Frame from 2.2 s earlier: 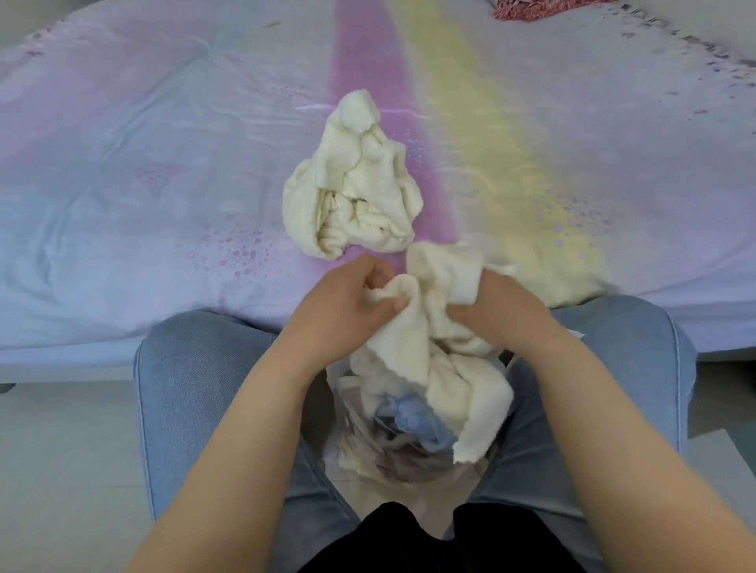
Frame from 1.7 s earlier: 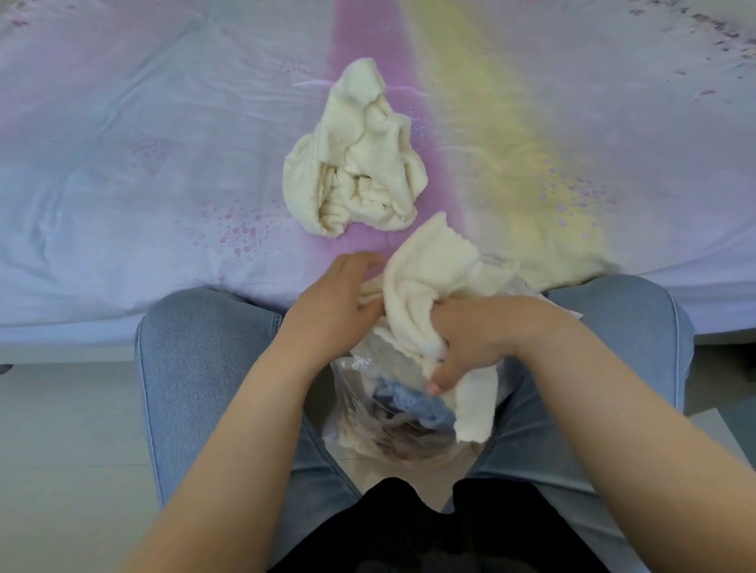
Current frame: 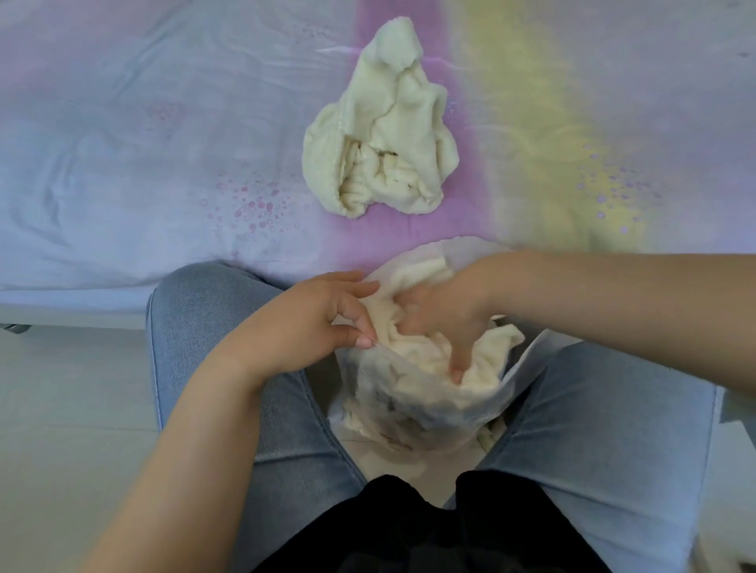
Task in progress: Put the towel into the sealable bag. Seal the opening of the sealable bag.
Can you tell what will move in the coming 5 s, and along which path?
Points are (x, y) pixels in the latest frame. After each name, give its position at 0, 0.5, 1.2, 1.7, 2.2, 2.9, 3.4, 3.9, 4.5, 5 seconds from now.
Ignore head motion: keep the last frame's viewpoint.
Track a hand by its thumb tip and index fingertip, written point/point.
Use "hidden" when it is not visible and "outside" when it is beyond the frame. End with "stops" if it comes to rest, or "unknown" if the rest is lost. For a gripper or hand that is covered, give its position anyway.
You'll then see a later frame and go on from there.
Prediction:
cream towel: (428, 343) (409, 381) (426, 359) (421, 351) (421, 372) hidden hidden hidden hidden hidden
cream towel: (380, 130) (380, 130) (380, 130) (366, 163) (453, 298) (454, 362) (430, 371) (410, 378) (417, 364) (409, 367)
left hand: (373, 343)/(382, 344) (377, 379)/(383, 382) (371, 337)/(378, 333) (376, 320)/(382, 317) (379, 321)/(387, 316) (353, 319)/(358, 295) (340, 303)/(347, 301) (328, 293)/(330, 299) (324, 279)/(334, 288) (331, 278)/(333, 288)
right hand: (455, 379)/(396, 330) (389, 370)/(380, 346) (378, 133)/(403, 56) (374, 187)/(382, 142) (473, 318)/(452, 301) (451, 379)/(389, 347) unknown

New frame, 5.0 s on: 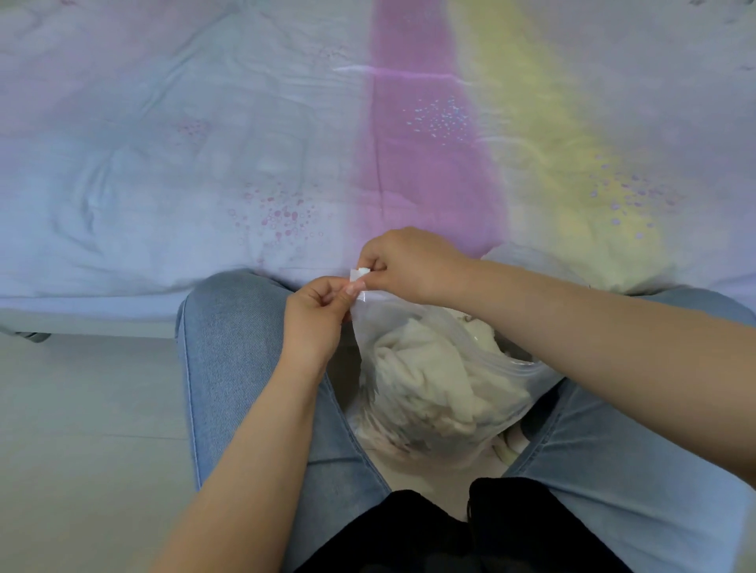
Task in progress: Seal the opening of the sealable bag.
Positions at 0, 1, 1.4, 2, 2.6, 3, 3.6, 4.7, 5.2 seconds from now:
cream towel: (435, 369) (433, 374) (436, 375) (421, 369) (425, 365) (431, 372) (434, 368) (437, 344) (435, 342)
clear sealable zipper bag: (443, 369) (442, 373) (443, 374) (428, 370) (432, 373) (432, 375) (434, 374) (441, 352) (444, 348)
left hand: (357, 283)/(359, 292) (353, 284)/(358, 298) (364, 286)/(366, 294) (343, 277)/(329, 302) (377, 288)/(360, 296) (393, 297)/(383, 300) (404, 290)/(397, 294) (447, 274)/(427, 288) (440, 271)/(423, 286)
right hand: (356, 279)/(363, 273) (364, 298)/(379, 297) (384, 298)/(397, 299) (398, 297)/(413, 294) (405, 298)/(412, 295) (398, 297)/(418, 294) (445, 319)/(460, 306) (521, 282)/(525, 276) (538, 284)/(544, 288)

